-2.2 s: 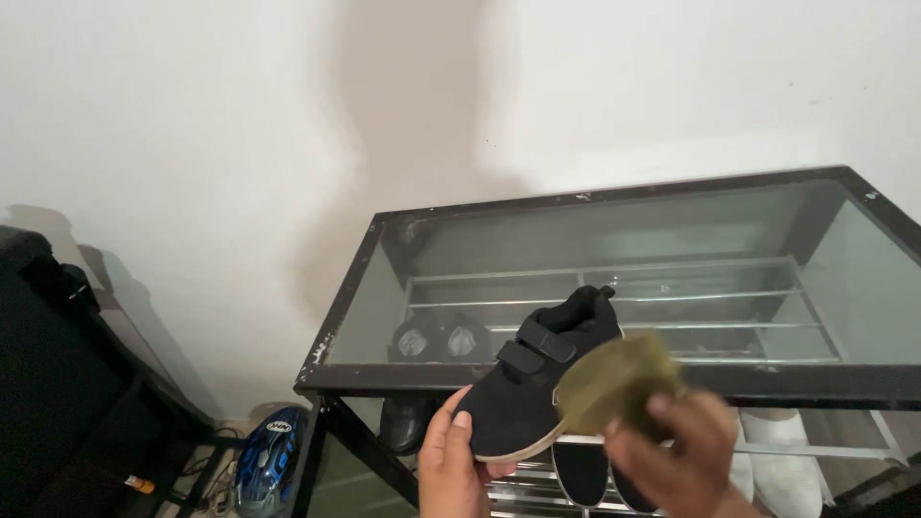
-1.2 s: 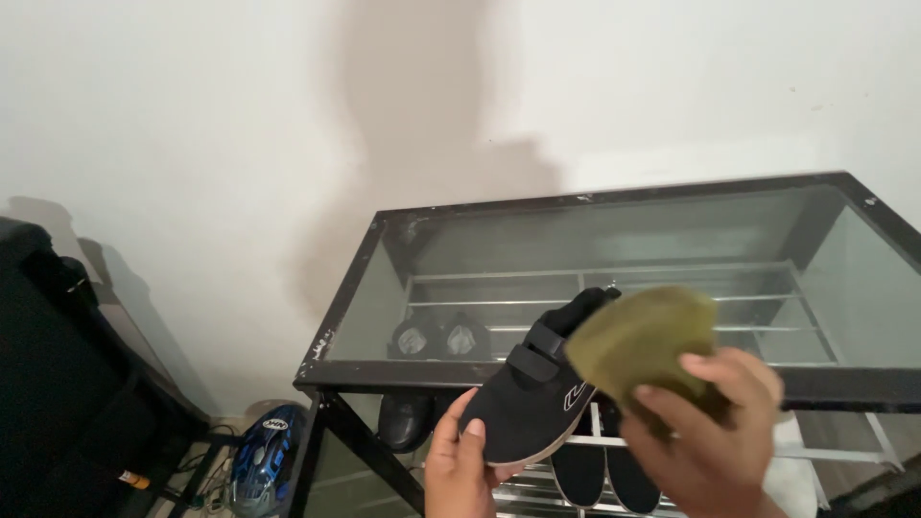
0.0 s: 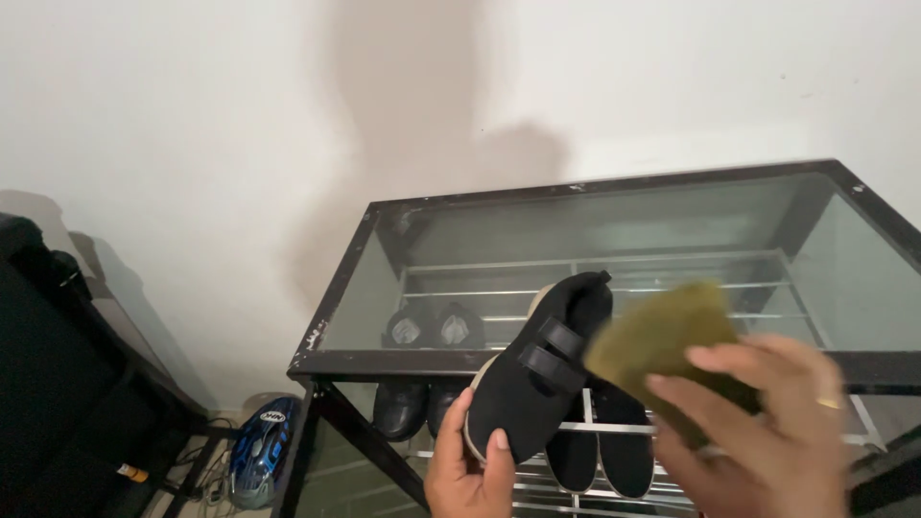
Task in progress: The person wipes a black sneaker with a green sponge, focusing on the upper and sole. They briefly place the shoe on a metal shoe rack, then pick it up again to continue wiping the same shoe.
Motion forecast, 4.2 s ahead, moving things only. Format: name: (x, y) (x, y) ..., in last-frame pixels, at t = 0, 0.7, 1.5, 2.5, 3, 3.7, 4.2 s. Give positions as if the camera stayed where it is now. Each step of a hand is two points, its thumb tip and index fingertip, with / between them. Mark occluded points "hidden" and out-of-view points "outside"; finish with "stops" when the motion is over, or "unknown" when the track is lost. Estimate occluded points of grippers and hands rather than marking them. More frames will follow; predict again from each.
black velcro sneaker with beige sole: (538, 368) (539, 385) (530, 419) (549, 450) (593, 392) (606, 362) (611, 364)
olive green sponge: (668, 353) (731, 327) (646, 331) (678, 291) stops
left hand: (497, 434)/(467, 394) (451, 431)/(456, 399) (440, 453)/(444, 419) (504, 503)/(489, 473) (583, 446)/(560, 422) (612, 434)/(586, 415) (614, 437)/(588, 413)
right hand: (655, 415)/(660, 382) (703, 368)/(714, 362) (669, 361)/(667, 334) (595, 513)/(588, 474) (608, 446)/(622, 401) (630, 425)/(628, 419) (631, 424)/(634, 429)

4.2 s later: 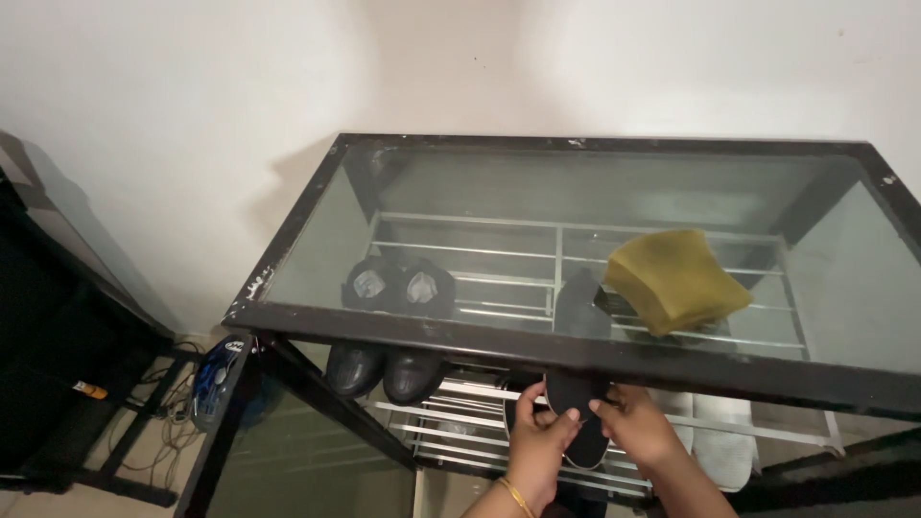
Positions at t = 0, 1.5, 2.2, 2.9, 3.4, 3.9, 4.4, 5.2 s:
black velcro sneaker with beige sole: (578, 345) outside stops
left hand: (573, 413)/(550, 386) (568, 515)/(539, 456) outside outside outside outside outside outside
right hand: (592, 401)/(594, 405) outside/(588, 474) outside outside outside outside outside outside

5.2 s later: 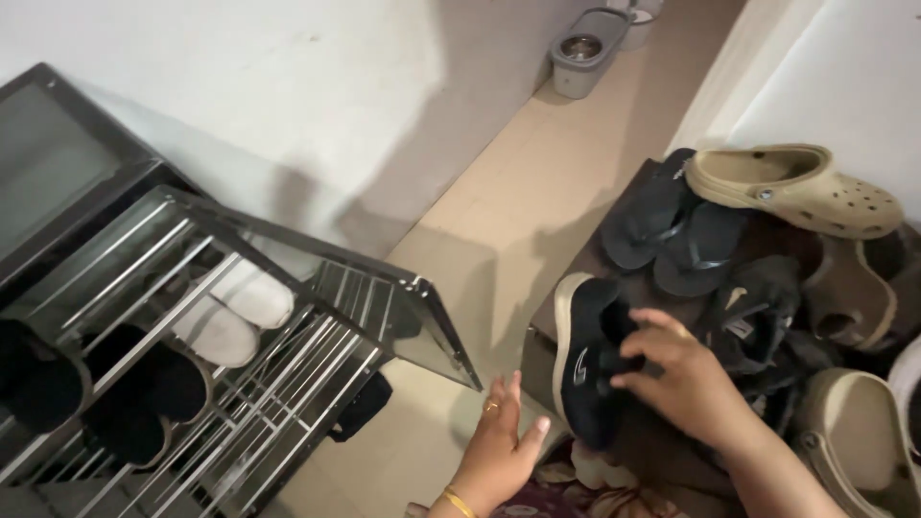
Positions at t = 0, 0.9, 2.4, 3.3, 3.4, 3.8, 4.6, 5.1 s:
black velcro sneaker with beige sole: (593, 360) outside outside outside outside outside outside outside
left hand: (543, 420)/(517, 374) (290, 483)/(318, 448) outside outside outside outside outside outside
right hand: (615, 383)/(625, 358) (338, 489)/(345, 459) (56, 497)/(127, 500) outside (17, 315)/outside outside outside outside

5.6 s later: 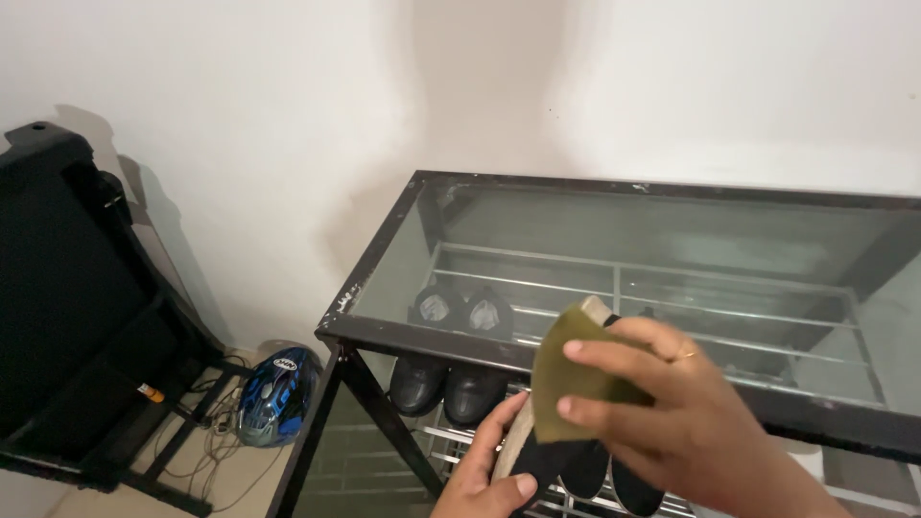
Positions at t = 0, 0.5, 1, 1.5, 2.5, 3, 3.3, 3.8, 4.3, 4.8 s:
black velcro sneaker with beige sole: (544, 429) (568, 401) (573, 398) (588, 405) (579, 403) (581, 390) (594, 365) (582, 410) (577, 410) (582, 402)
olive green sponge: (587, 374) (664, 312) (671, 356) (742, 312) (709, 360) (587, 403) (575, 396) (643, 304) (637, 316) (727, 345)
right hand: (598, 405)/(576, 394) (665, 365)/(644, 340) (685, 386)/(669, 369) (715, 347)/(713, 319) (695, 413)/(673, 381) (614, 431)/(595, 427) (588, 429)/(566, 424) (640, 364)/(619, 336) (639, 357)/(624, 335) (712, 402)/(710, 370)

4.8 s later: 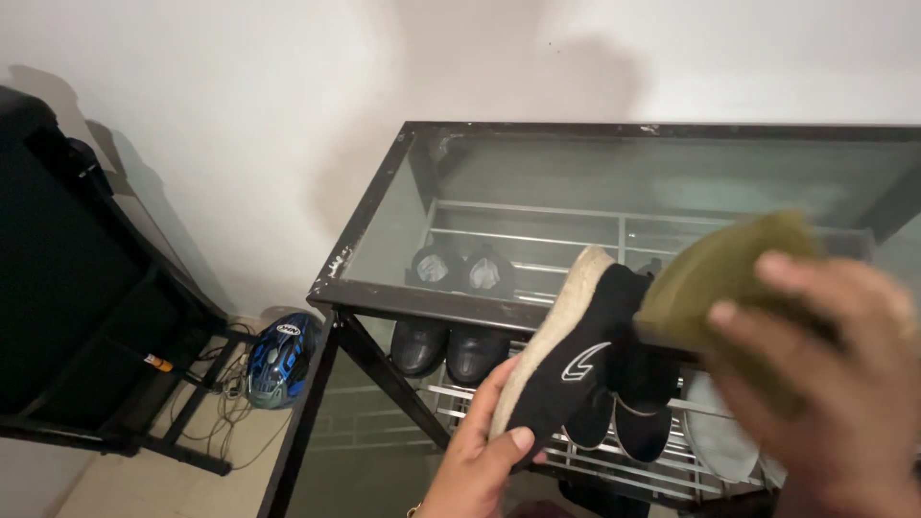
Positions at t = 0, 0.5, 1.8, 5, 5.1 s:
black velcro sneaker with beige sole: (576, 360) (540, 349) (556, 354) (487, 331) (484, 331)
olive green sponge: (727, 295) (651, 349) (622, 406) hidden hidden
left hand: (526, 429)/(520, 360) (489, 411)/(506, 368) (479, 392)/(547, 408) (475, 449)/(433, 389) (479, 451)/(434, 392)
right hand: (709, 354)/(708, 322) (635, 401)/(640, 385) (619, 413)/(627, 449) unknown

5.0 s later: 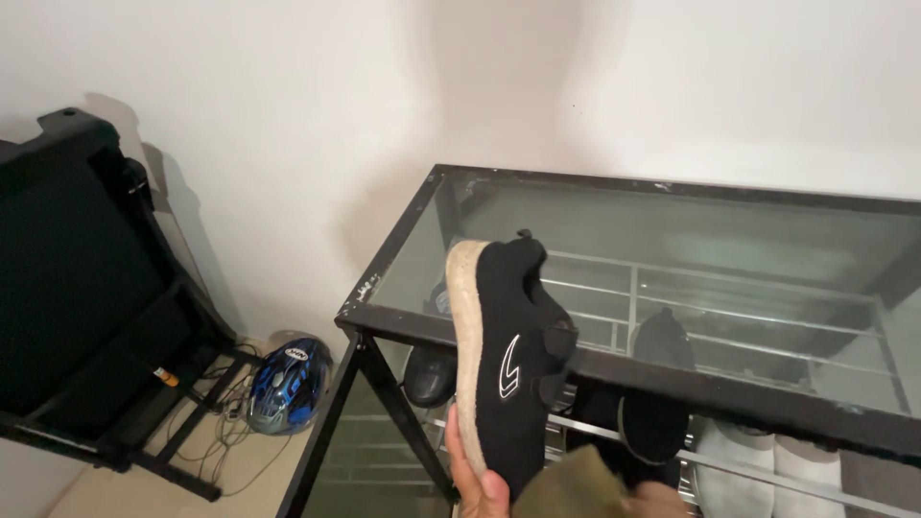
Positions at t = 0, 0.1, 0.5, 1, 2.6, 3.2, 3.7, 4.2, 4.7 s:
black velcro sneaker with beige sole: (508, 360) (506, 359) (482, 371) (484, 388) (469, 401) (485, 405) (486, 413) (510, 398) (506, 404)
olive green sponge: hidden hidden (599, 480) (614, 435) (621, 382) (562, 342) (536, 357) (604, 282) (562, 340)
left hand: (492, 474)/(450, 413) (495, 476)/(452, 416) (482, 500)/(435, 425) (444, 498)/(418, 433) (422, 506)/(410, 436) (452, 507)/(438, 444) (455, 497)/(444, 433) (462, 491)/(453, 429) (463, 490)/(455, 429)

